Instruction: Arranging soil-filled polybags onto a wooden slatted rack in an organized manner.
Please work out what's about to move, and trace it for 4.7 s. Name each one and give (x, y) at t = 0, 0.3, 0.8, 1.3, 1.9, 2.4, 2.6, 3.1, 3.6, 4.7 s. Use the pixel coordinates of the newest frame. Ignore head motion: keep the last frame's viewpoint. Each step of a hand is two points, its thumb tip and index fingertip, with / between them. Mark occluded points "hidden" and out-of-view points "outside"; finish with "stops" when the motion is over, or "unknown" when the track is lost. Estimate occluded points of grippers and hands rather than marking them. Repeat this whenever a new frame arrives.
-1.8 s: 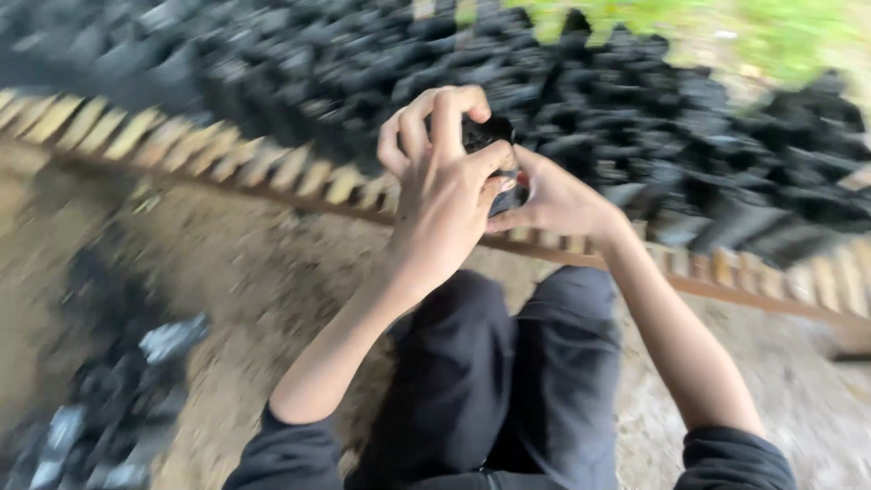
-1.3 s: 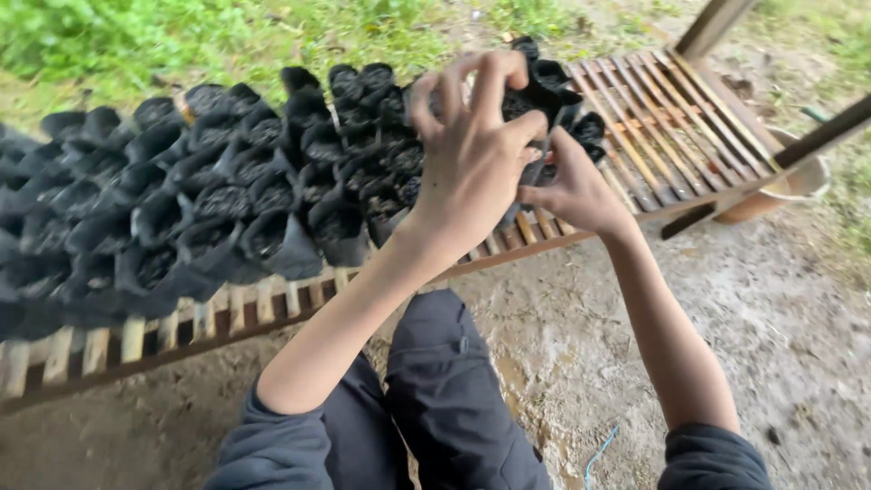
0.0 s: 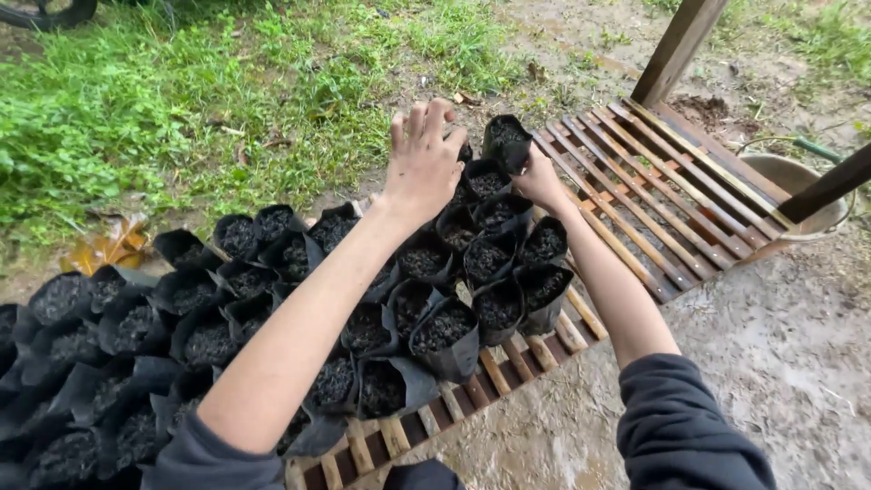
left hand: (454, 168)/(452, 150) (454, 167)/(451, 152) (433, 169)/(430, 152) (413, 196)/(410, 173) (447, 195)/(450, 148) (447, 160)/(408, 124) (439, 170)/(393, 122) (289, 210)/(392, 196) (91, 384)/(165, 264) outside
right hand: (505, 178)/(514, 158) (507, 180)/(514, 165) (518, 181)/(509, 165) (503, 186)/(508, 154) (499, 195)/(514, 146) (530, 165)/(566, 114) (524, 167)/(553, 119) (424, 218)/(410, 205) (275, 308)/(286, 302) outside

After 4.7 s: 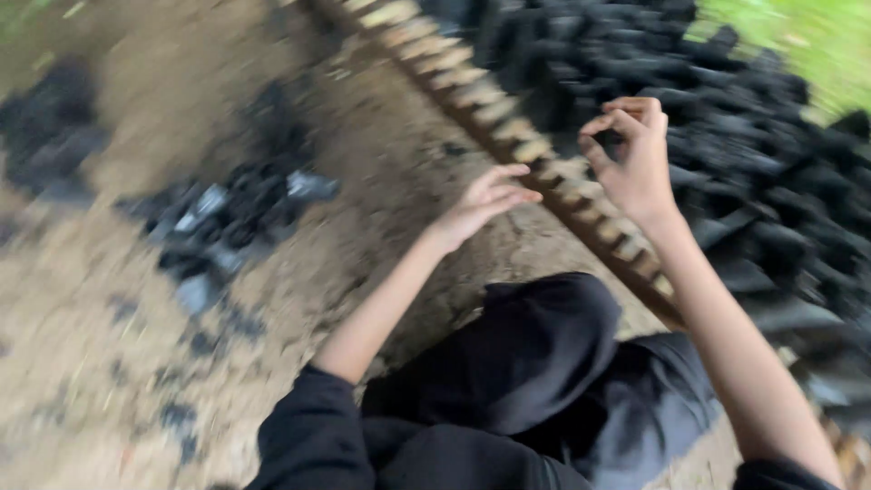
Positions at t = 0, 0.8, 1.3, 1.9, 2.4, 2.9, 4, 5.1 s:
soil-filled black polybag: (199, 287) (199, 287) (191, 274) (281, 276) (347, 224) (388, 181) (862, 270) outside
left hand: (518, 194)/(527, 168) (200, 278)/(193, 267) (199, 290)/(184, 288) (287, 275)/(280, 278) (349, 230)/(339, 232) (394, 186)/(381, 184) outside/(865, 245) outside
right hand: (579, 146)/(582, 134) (385, 238)/(384, 218) (386, 246)/(385, 232) (356, 272)/(351, 252) (347, 263)/(350, 231) (377, 225)/(385, 187) (809, 298)/(861, 279) outside

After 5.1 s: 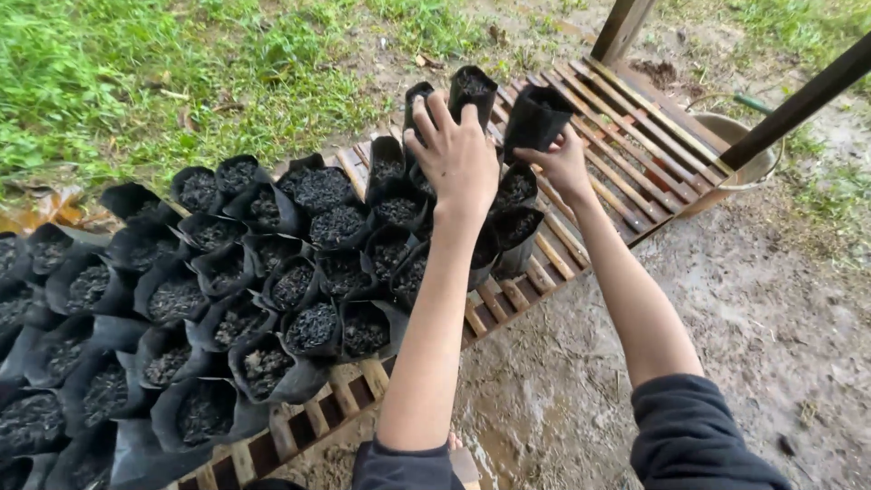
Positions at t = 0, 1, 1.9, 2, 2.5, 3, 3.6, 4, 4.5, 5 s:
soil-filled black polybag: (535, 121) (494, 124) (481, 133) stops
left hand: (481, 141)/(472, 121) (481, 148)/(459, 137) (485, 154)/(458, 124) (489, 162)/(462, 132) (430, 216)/(369, 170) outside outside outside outside outside
right hand: (514, 154)/(532, 128) (503, 160)/(504, 144) (499, 164)/(510, 124) (506, 157)/(520, 121) (473, 158)/(448, 153) outside outside outside outside outside

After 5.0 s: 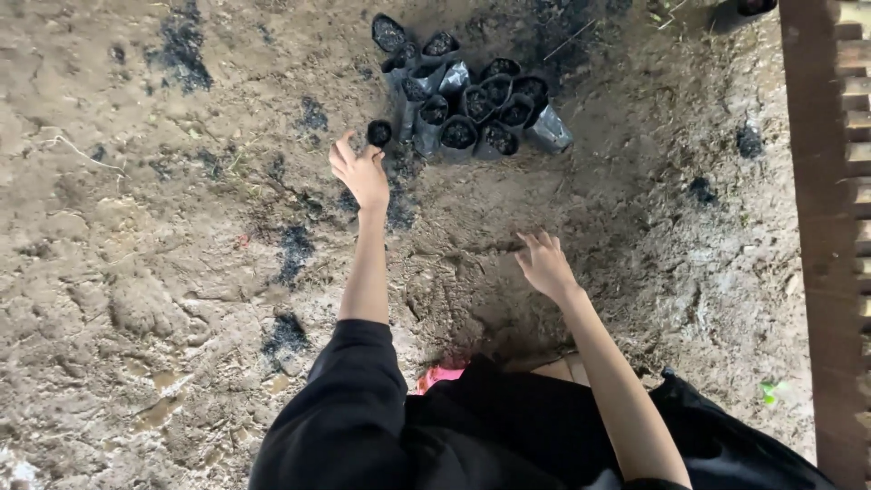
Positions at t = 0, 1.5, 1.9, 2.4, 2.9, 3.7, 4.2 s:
soil-filled black polybag: (378, 135) outside outside outside outside outside outside
left hand: (378, 151)/(376, 153) outside outside outside outside outside outside
right hand: (520, 252)/(522, 234) outside outside outside outside outside outside

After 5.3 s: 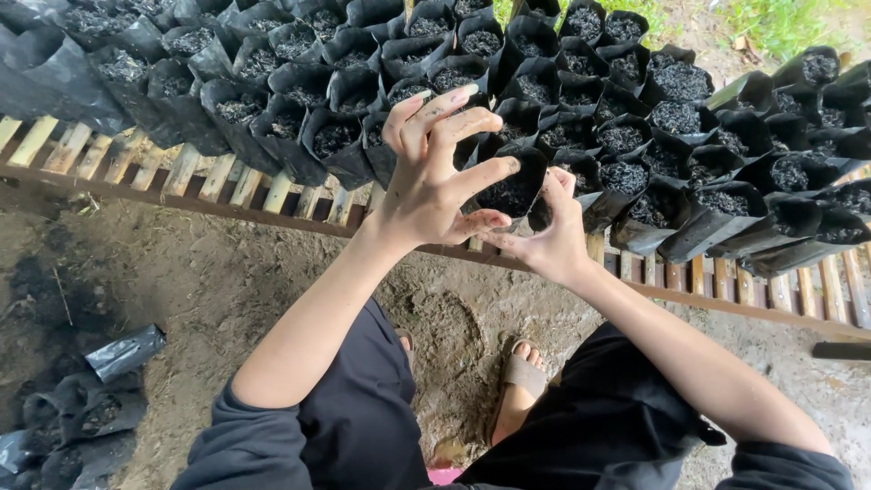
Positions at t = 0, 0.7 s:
left hand: (502, 226)/(515, 162) (499, 222)/(486, 183)
right hand: (484, 230)/(517, 170) (489, 231)/(529, 197)

